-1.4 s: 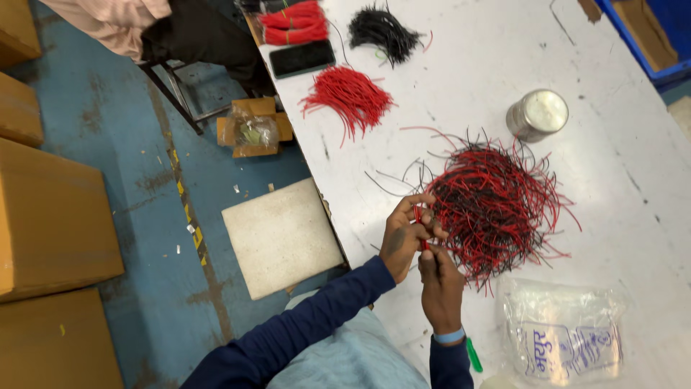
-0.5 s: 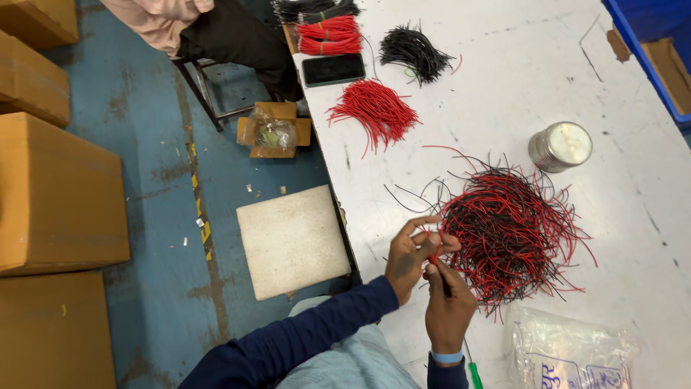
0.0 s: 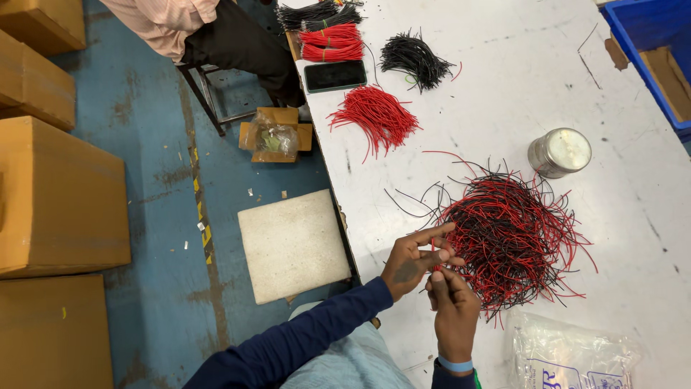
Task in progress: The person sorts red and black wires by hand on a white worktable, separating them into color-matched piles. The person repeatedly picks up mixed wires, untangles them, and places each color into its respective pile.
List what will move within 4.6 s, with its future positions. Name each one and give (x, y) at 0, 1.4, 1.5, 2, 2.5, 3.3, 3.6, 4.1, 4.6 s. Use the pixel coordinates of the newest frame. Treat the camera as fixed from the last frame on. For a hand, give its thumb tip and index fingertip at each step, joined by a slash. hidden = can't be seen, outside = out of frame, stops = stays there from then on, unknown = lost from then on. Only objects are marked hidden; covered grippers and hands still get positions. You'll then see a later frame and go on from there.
small bunch of red wires: (436, 259) (434, 207) (427, 189) (397, 159) (417, 104) hidden hidden hidden hidden
single red wire: (447, 153) (447, 153) (447, 153) (447, 153) (484, 138) (435, 118) hidden hidden hidden
left hand: (448, 254)/(453, 224) (425, 189)/(427, 180) (414, 173)/(415, 164) (394, 162)/(402, 156) (424, 96)/(417, 97) (414, 128)/(403, 108) (415, 132)/(415, 120) (478, 244)/(480, 236) (512, 246)/(507, 245)
right hand: (438, 275)/(431, 270) (436, 223)/(424, 224) (434, 207)/(421, 206) (399, 170)/(398, 176) (521, 121)/(521, 115) (456, 100)/(459, 100) (465, 229)/(465, 228) (543, 278)/(544, 272) (509, 313)/(503, 308)

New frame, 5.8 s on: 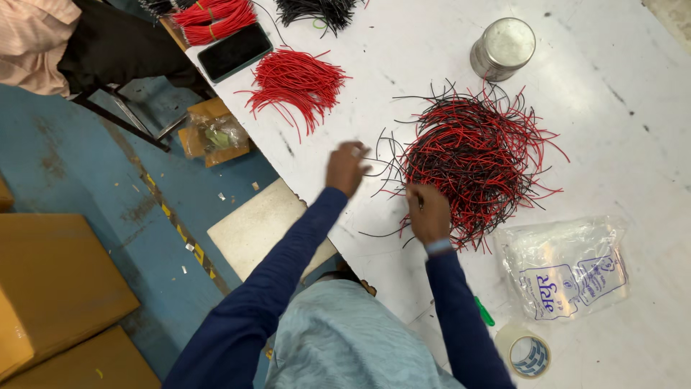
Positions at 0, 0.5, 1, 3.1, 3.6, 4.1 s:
small bunch of black wires: (413, 197) (380, 157) (426, 207) hidden hidden (419, 296)
left hand: (372, 167)/(371, 147) (369, 176)/(370, 174) (404, 210)/(407, 195) unknown
right hand: (408, 191)/(408, 187) (377, 146)/(383, 149) (450, 205)/(452, 191) unknown

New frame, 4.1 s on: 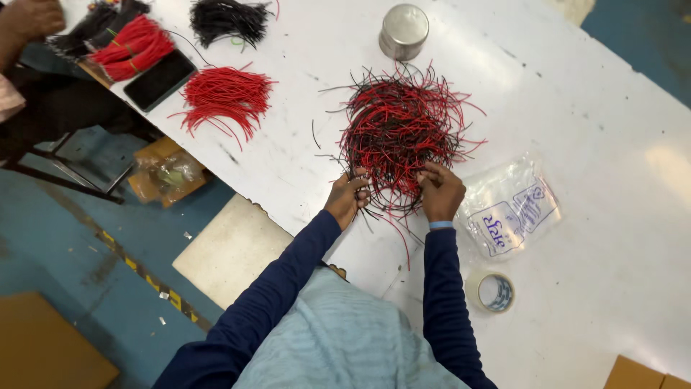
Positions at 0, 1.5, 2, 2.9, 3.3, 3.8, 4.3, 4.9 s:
small bunch of black wires: (357, 194) (341, 182) (340, 176) (288, 198) (348, 191) (361, 192) (303, 173) (301, 182)
left hand: (364, 179)/(365, 172) (338, 163)/(353, 165) (337, 158)/(354, 165) (297, 196)/(293, 194) (355, 179)/(355, 182) (359, 178)/(371, 173) (301, 158)/(302, 153) (298, 161)/(313, 163)
right hand: (420, 177)/(426, 165) (391, 183)/(362, 179) (406, 164)/(381, 160) (436, 183)/(436, 176) (407, 193)/(406, 183) (377, 194)/(382, 184) (399, 200)/(402, 192) (378, 214)/(378, 205)

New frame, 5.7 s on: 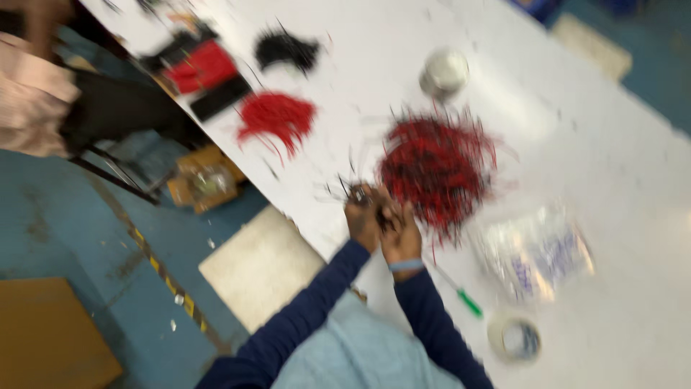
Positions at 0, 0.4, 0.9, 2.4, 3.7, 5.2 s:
small bunch of black wires: (365, 200) (376, 213) (385, 231) (366, 194) (333, 217) (300, 4)
left hand: (381, 190)/(374, 195) (394, 204)/(388, 204) (377, 213)/(394, 229) (373, 177)/(398, 185) (309, 171)/(315, 191) (289, 95)/(286, 102)
right hand: (409, 203)/(392, 202) (437, 208)/(401, 205) (449, 223)/(416, 214) (382, 202)/(381, 204) (349, 243)/(341, 246) (306, 8)/(307, 11)

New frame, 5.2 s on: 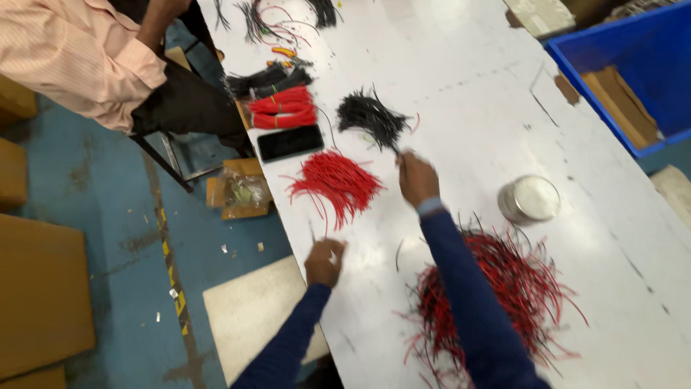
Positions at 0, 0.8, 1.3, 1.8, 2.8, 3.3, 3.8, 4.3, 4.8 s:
small bunch of black wires: (395, 152) (364, 96) hidden hidden hidden hidden hidden hidden hidden
small bunch of mostly black wires: hidden hidden hidden (470, 340) (463, 313) outside outside outside outside
left hand: (345, 242)/(338, 248) (338, 218)/(331, 228) (322, 238)/(312, 243) (301, 281)/(295, 283) (291, 293)/(286, 294) (342, 383)/(349, 385) outside outside outside
right hand: (402, 160)/(401, 161) (371, 104)/(374, 90) (371, 272)/(368, 264) (470, 338)/(469, 330) (459, 326)/(466, 319) outside outside outside outside

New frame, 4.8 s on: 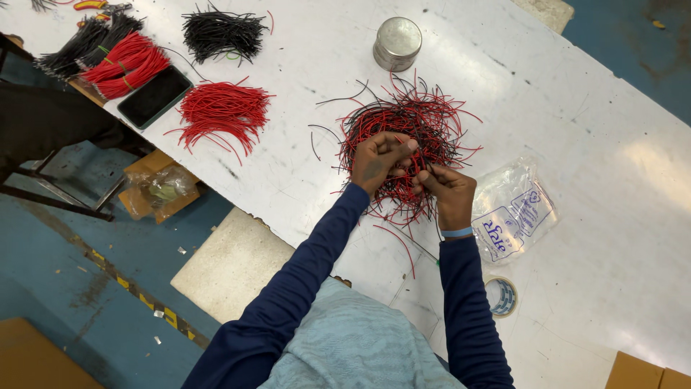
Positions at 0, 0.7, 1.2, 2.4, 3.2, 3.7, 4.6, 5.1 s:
small bunch of mostly black wires: (423, 171) (432, 176) (474, 170) (420, 183) (400, 174) (403, 175) (387, 169) (370, 170)
few red wire strands: (412, 153) (388, 143) (390, 154) hidden hidden hidden hidden hidden
left hand: (410, 144)/(409, 141) (360, 128)/(356, 117) (400, 146)/(394, 153) (421, 169)/(428, 164) (388, 153)/(393, 141) (398, 155)/(402, 144) (397, 173)/(405, 174) (358, 156)/(370, 157)
right hand: (423, 173)/(421, 166) (434, 181)/(434, 174) (479, 178)/(471, 173) (452, 196)/(426, 190) (408, 196)/(415, 180) (415, 198)/(418, 191) (417, 157)/(391, 159) (368, 157)/(362, 171)

